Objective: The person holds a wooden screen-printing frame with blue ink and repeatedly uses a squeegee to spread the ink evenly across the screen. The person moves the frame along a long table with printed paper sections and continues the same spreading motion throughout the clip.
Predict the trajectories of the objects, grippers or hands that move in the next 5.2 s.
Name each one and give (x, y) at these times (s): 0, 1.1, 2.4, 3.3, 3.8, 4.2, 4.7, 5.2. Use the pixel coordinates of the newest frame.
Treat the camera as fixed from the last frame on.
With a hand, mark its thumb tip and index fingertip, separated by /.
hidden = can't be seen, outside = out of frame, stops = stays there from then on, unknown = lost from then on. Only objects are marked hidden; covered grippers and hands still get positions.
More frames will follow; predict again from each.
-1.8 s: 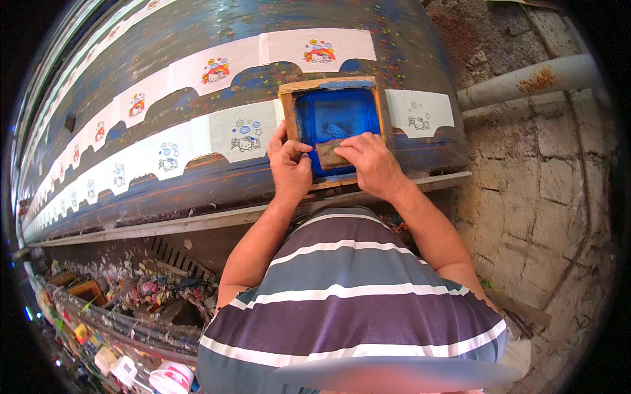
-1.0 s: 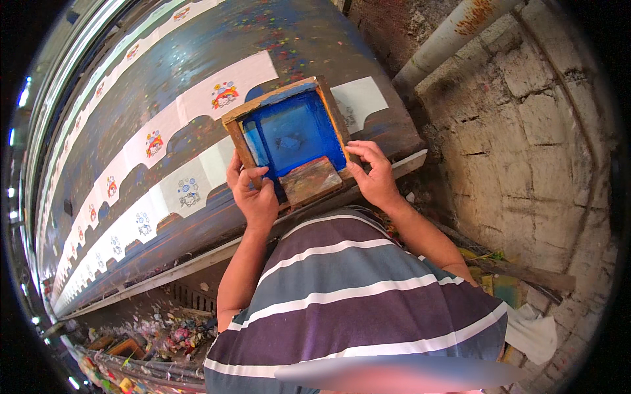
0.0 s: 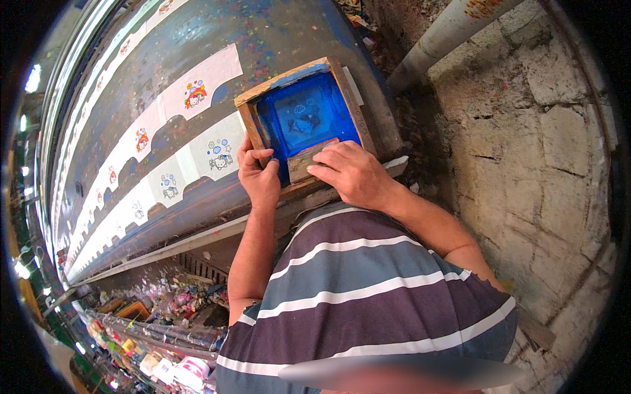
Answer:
wooden screen-printing frame with blue ink: (304, 122) (313, 127) (397, 82) (310, 137) (296, 112) (278, 78) (264, 20) outside
small wooden squeegee: (314, 161) (304, 105) (417, 127) (366, 141) (347, 99) (327, 55) (311, 12) outside
left hand: (273, 159)/(271, 153) (283, 157)/(284, 150) (368, 133)/(360, 121) (344, 188)/(334, 194) (338, 151)/(343, 156) (322, 102)/(339, 103) (283, 45)/(307, 48) (279, 17)/(299, 20)
right hand: (327, 180)/(315, 168) (318, 106)/(301, 103) (449, 72)/(430, 77) (322, 73)/(318, 95) (292, 53)/(291, 73) (267, 36)/(274, 53) outside/(275, 6) outside

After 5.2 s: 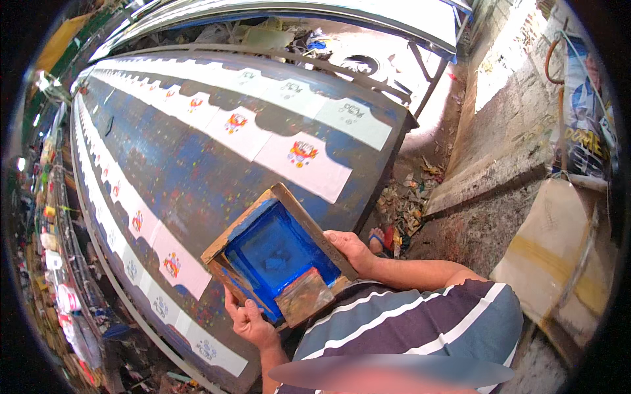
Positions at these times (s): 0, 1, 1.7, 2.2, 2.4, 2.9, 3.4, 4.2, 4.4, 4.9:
wooden screen-printing frame with blue ink: (277, 255) (396, 76) (396, 49) (395, 73) (416, 97) (398, 112) (366, 104) (361, 121) stops
small wooden squeegee: (304, 296) (417, 103) (420, 63) (421, 69) (434, 84) (405, 92) (373, 87) (376, 72) stops
left hand: (248, 299)/(260, 312) (378, 100)/(372, 98) (395, 61)/(388, 56) (424, 95)/(415, 94) (450, 116)/(446, 119) (429, 123)/(428, 124) (396, 113)/(394, 112) (396, 124)/(394, 123) (398, 123)/(396, 123) (393, 121)/(393, 118)
right hand: (328, 233)/(312, 243) (429, 76)/(416, 81) (419, 41)/(413, 50) (384, 46)/(381, 58) (391, 61)/(388, 76) (374, 80)/(360, 86) (343, 76)/(329, 83) (370, 64)/(371, 65) (373, 67)/(375, 69) (372, 69)/(377, 75)

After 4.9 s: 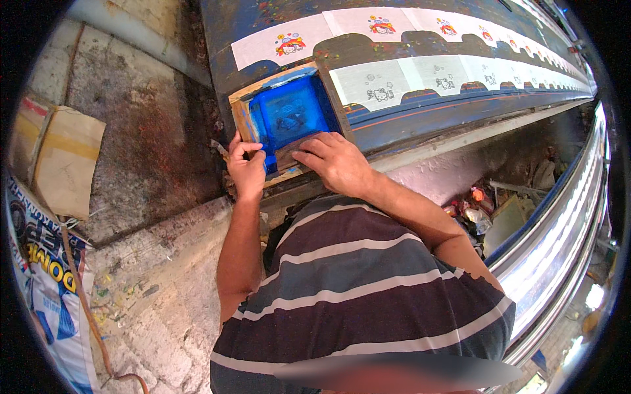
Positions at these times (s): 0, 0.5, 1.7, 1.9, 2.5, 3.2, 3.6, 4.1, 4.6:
wooden screen-printing frame with blue ink: (289, 120) (293, 117) (296, 120) (296, 119) (295, 118) (310, 105) (363, 94) (365, 92) (358, 91)
small wooden squeegee: (300, 152) (306, 157) (288, 126) (304, 110) (296, 129) (330, 145) (380, 128) (381, 128) (389, 124)
left hand: (260, 150)/(258, 147) (264, 147)/(264, 146) (261, 141)/(250, 127) (260, 139)/(249, 126) (259, 141)/(248, 126) (278, 141)/(277, 126) (332, 121)/(334, 109) (332, 121)/(331, 109) (329, 120)/(328, 111)
right hand: (316, 168)/(298, 155) (322, 170)/(302, 155) (299, 126)/(289, 126) (314, 111)/(301, 112) (316, 137)/(296, 127) (370, 136)/(368, 121) (412, 125)/(411, 115) (418, 123)/(416, 113) (400, 142)/(392, 124)

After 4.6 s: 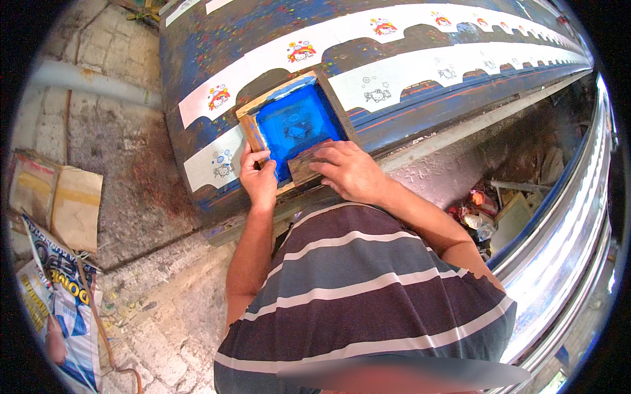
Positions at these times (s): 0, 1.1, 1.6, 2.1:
small wooden squeegee: (312, 163) (291, 100) (311, 155) (328, 158)
left hand: (271, 160)/(267, 153) (279, 158)/(279, 156) (278, 157)/(279, 154) (281, 155)/(281, 150)
right hand: (328, 178)/(314, 162) (307, 105)/(289, 99) (326, 161)/(310, 153) (360, 146)/(358, 130)

